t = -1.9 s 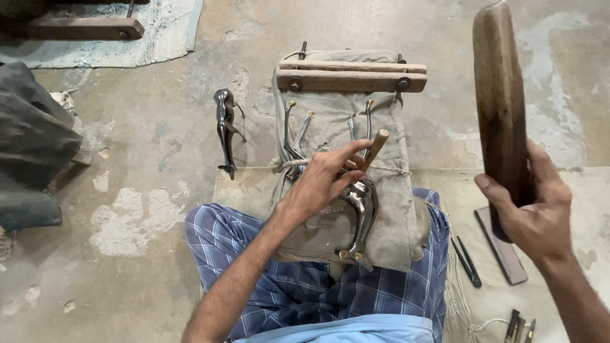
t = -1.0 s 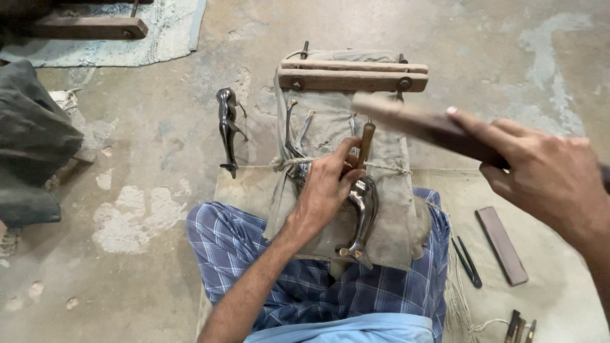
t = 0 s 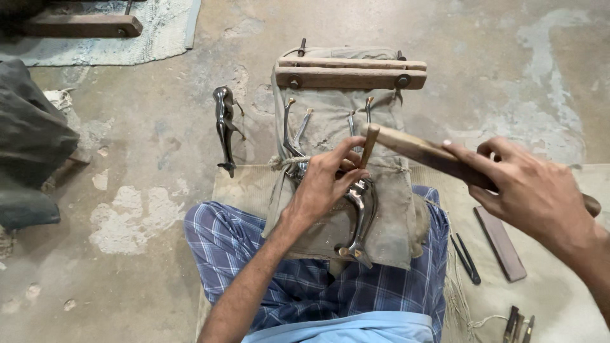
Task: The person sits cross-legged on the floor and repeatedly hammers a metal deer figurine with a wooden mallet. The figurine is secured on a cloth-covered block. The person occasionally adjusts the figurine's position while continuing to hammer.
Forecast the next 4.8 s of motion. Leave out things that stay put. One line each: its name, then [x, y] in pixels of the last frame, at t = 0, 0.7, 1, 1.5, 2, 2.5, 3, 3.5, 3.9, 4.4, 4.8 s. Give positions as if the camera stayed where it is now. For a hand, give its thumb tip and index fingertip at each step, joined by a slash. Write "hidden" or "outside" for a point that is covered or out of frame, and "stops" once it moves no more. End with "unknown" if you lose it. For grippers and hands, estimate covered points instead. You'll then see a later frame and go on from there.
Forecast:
flat wooden mallet stick: [457, 167] [470, 150] [486, 152] [502, 185] [464, 213] [464, 185] [472, 168] [455, 138] [445, 108] [449, 134] [458, 170]
slim brass-coloured chisel: [367, 151] [375, 154] [382, 160] [394, 175] [397, 197] [394, 172] [378, 158] [362, 153] [353, 150] [352, 153] [381, 161]
left hand: [367, 174]/[367, 141] [368, 178]/[373, 146] [371, 180]/[383, 146] [373, 191]/[396, 163] [369, 188]/[409, 186] [374, 188]/[395, 161] [366, 181]/[377, 146] [362, 175]/[362, 144] [358, 173]/[347, 143] [358, 174]/[348, 149] [369, 184]/[381, 148]
right hand: [473, 190]/[456, 146] [493, 181]/[483, 128] [488, 194]/[490, 138] [479, 210]/[506, 169] [475, 219]/[503, 199] [472, 208]/[483, 172] [483, 192]/[479, 144] [493, 159]/[470, 115] [474, 146]/[453, 93] [485, 150]/[458, 101] [473, 192]/[455, 145]

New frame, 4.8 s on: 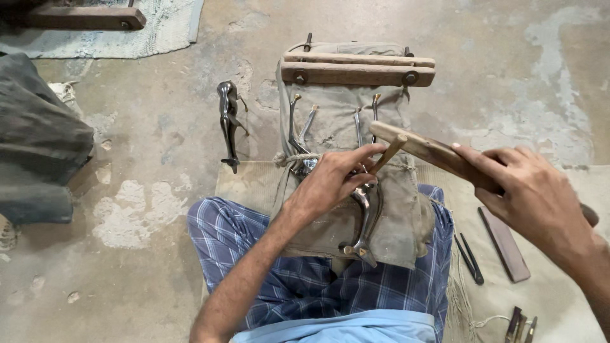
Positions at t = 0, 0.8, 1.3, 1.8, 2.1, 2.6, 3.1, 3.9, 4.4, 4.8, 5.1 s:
flat wooden mallet stick: [462, 168] [504, 156] [509, 173] [521, 189] [468, 199] [468, 204] [477, 203] [536, 199] [454, 127] [427, 104] [441, 111]
slim brass-coloured chisel: [384, 158] [392, 163] [394, 169] [399, 181] [396, 183] [399, 184] [397, 173] [353, 149] [337, 157] stops
left hand: [372, 181]/[384, 145] [376, 185]/[394, 151] [375, 188]/[394, 156] [375, 193]/[400, 171] [373, 187]/[403, 175] [370, 186]/[401, 178] [373, 192]/[399, 162] [356, 175]/[350, 143] [351, 174]/[333, 147] stops
right hand: [477, 190]/[460, 142] [493, 199]/[501, 144] [496, 205]/[517, 159] [493, 209]/[517, 176] [484, 211]/[505, 191] [478, 218]/[490, 191] [477, 225]/[496, 188] [484, 215]/[516, 198] [436, 182]/[445, 148] [445, 129]/[415, 88] [444, 118]/[408, 89]

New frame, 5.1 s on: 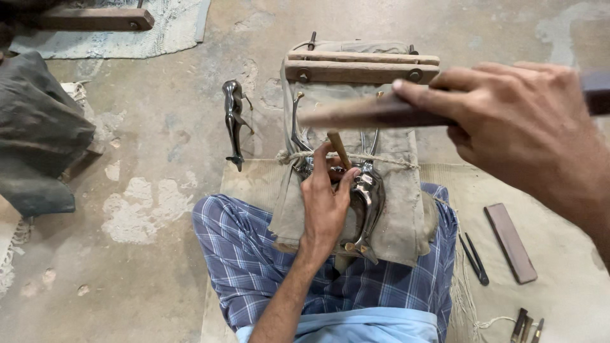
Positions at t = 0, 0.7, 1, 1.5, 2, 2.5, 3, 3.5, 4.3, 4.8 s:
flat wooden mallet stick: [443, 108] [462, 122] [465, 176] [502, 186] [474, 181] [486, 152] [474, 162] [464, 174] [456, 153] [463, 157]
slim brass-coloured chisel: [340, 152] [365, 152] [395, 166] [402, 173] [380, 158] [374, 158] [366, 157] [355, 159] [352, 162] [379, 159]
left hand: [355, 169]/[336, 143] [363, 172]/[363, 141] [373, 187]/[398, 156] [376, 179]/[405, 159] [366, 180]/[377, 145] [363, 178]/[370, 145] [362, 177]/[362, 145] [357, 177]/[350, 147] [354, 177]/[349, 148] [366, 181]/[378, 144]
right hand: [447, 115]/[410, 85] [479, 144]/[457, 99] [473, 197]/[463, 152] [484, 206]/[506, 176] [480, 207]/[487, 164] [483, 190]/[490, 145] [487, 182]/[485, 133] [471, 194]/[451, 156] [477, 169]/[457, 130] [479, 195]/[480, 144]

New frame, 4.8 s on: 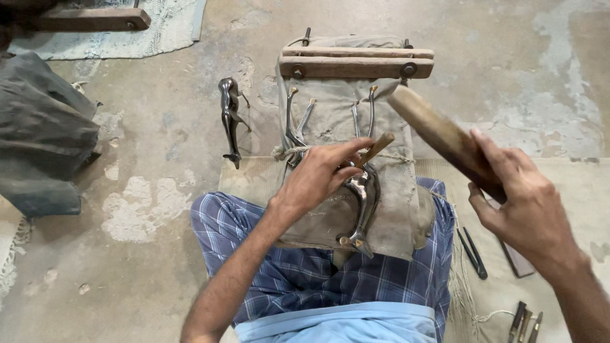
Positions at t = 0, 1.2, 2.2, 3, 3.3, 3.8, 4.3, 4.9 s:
flat wooden mallet stick: [457, 150] [469, 194] [467, 157] [448, 160] [434, 158] [445, 136] [442, 132] [442, 118]
slim brass-coloured chisel: [373, 152] [388, 169] [350, 163] [330, 164] [330, 167] [333, 152] [336, 152] [345, 143]
left hand: [360, 175]/[370, 138] [359, 175]/[389, 158] [343, 178]/[344, 155] [341, 177]/[328, 152] [343, 176]/[327, 152] [342, 167]/[331, 142] [344, 169]/[332, 142] [346, 165]/[340, 134]
right hand: [474, 188]/[474, 136] [448, 217]/[475, 183] [468, 181]/[479, 141] [470, 174]/[442, 142] [463, 173]/[430, 136] [470, 160]/[443, 117] [461, 144]/[430, 107] [467, 153]/[448, 102]

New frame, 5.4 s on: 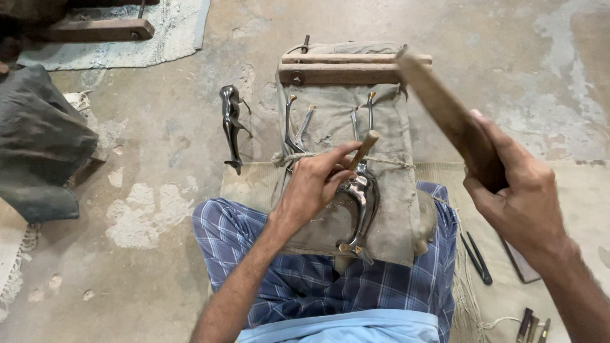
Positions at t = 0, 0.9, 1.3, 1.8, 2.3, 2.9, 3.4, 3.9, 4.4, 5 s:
flat wooden mallet stick: [465, 135] [450, 206] [452, 221] [467, 218] [467, 195] [472, 162] [478, 148] [442, 153] [434, 163] [468, 154]
slim brass-coloured chisel: [361, 153] [388, 171] [390, 185] [390, 180] [379, 163] [370, 157] [355, 155] [339, 162] [328, 173] [331, 144]
left hand: [351, 174]/[359, 142] [363, 183]/[390, 160] [363, 181]/[388, 175] [361, 175]/[393, 165] [357, 181]/[378, 152] [352, 178]/[366, 145] [348, 175]/[351, 144] [339, 177]/[334, 150] [338, 183]/[327, 161] [342, 167]/[331, 136]
right hand: [471, 177]/[474, 125] [446, 249]/[461, 206] [437, 258]/[455, 231] [435, 250]/[452, 232] [448, 227]/[473, 194] [464, 197]/[476, 153] [470, 178]/[491, 132] [463, 169]/[449, 135] [461, 179]/[436, 145] [471, 196]/[481, 132]

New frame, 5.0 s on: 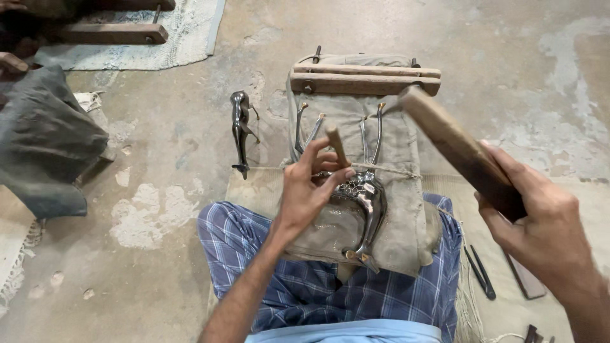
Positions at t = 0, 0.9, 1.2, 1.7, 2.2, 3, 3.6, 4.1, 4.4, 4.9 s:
flat wooden mallet stick: [474, 164] [455, 201] [470, 195] [475, 189] [464, 188] [480, 153] [460, 182] [458, 196] [474, 192] [490, 174]
slim brass-coloured chisel: [338, 150] [393, 165] [394, 165] [394, 162] [388, 160] [373, 158] [389, 163] [394, 172] [394, 169] [387, 162]
left hand: [349, 173]/[339, 142] [366, 178]/[392, 156] [368, 179]/[392, 156] [369, 179]/[389, 153] [367, 182]/[384, 152] [358, 179]/[370, 145] [367, 185]/[386, 158] [368, 186]/[394, 163] [370, 185]/[392, 159] [368, 184]/[384, 154]
right hand: [476, 205]/[487, 142] [452, 237]/[464, 192] [461, 235]/[479, 186] [464, 224]/[482, 179] [470, 219]/[485, 170] [477, 195]/[482, 143] [464, 218]/[471, 165] [460, 229]/[476, 183] [465, 223]/[483, 177] [470, 211]/[489, 166]

